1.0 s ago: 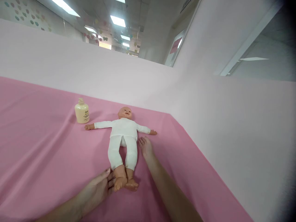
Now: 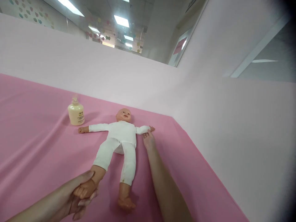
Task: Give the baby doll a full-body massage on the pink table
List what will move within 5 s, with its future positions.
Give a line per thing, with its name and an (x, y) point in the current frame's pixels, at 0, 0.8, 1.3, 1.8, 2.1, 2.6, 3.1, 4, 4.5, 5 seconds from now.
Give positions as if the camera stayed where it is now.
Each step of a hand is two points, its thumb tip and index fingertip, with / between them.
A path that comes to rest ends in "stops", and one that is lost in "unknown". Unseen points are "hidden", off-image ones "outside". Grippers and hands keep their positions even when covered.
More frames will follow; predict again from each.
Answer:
left hand: (90, 172)/(96, 180) (109, 162)/(109, 168) unknown
right hand: (148, 129)/(146, 128) (136, 132)/(137, 125) (150, 132)/(148, 130) (142, 130)/(146, 125) (135, 136)/(131, 129) (139, 132)/(142, 126) (148, 130)/(147, 127) (134, 136)/(133, 128) (149, 132)/(149, 130) (141, 130)/(145, 125)

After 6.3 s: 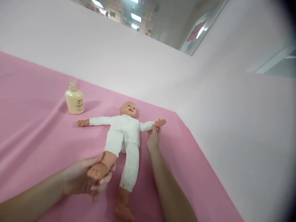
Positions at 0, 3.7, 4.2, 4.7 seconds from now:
right hand: (153, 124)/(158, 120) (131, 131)/(129, 123) (161, 127)/(163, 125) (156, 123)/(164, 118)

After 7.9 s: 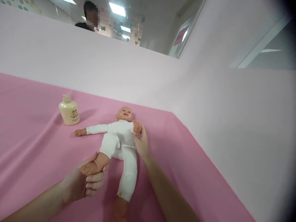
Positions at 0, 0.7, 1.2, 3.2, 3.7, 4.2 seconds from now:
left hand: (97, 153)/(101, 171) (101, 168)/(104, 184) (100, 171)/(96, 185) (99, 155)/(104, 168) unknown
right hand: (133, 131)/(136, 122) (143, 127)/(150, 119) (149, 127)/(157, 121) (130, 134)/(131, 125) (133, 132)/(135, 123) (149, 129)/(155, 126)

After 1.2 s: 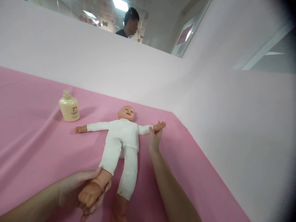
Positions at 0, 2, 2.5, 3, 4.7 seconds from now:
left hand: (100, 169)/(96, 183) (100, 153)/(104, 167) unknown
right hand: (150, 127)/(158, 121) (131, 133)/(132, 124) (134, 131)/(136, 122) (149, 128)/(155, 126) (148, 127)/(155, 123)

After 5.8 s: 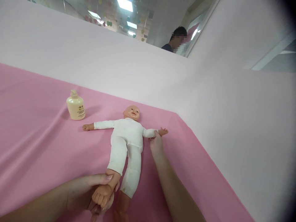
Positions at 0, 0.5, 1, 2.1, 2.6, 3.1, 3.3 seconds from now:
right hand: (155, 130)/(160, 128) (132, 136)/(128, 130) (158, 129)/(164, 126) (160, 132)/(161, 127) (160, 127)/(156, 126) (159, 131)/(155, 128) (157, 133)/(155, 128)

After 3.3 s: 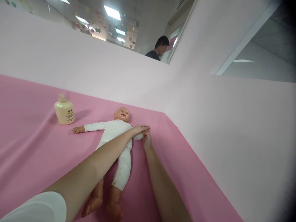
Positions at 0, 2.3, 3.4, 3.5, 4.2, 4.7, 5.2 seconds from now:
left hand: (151, 127)/(148, 130) (149, 129)/(148, 132) (148, 128)/(148, 131) (147, 127)/(148, 131) (146, 127)/(148, 131) (149, 127)/(150, 130) (146, 124)/(147, 129)

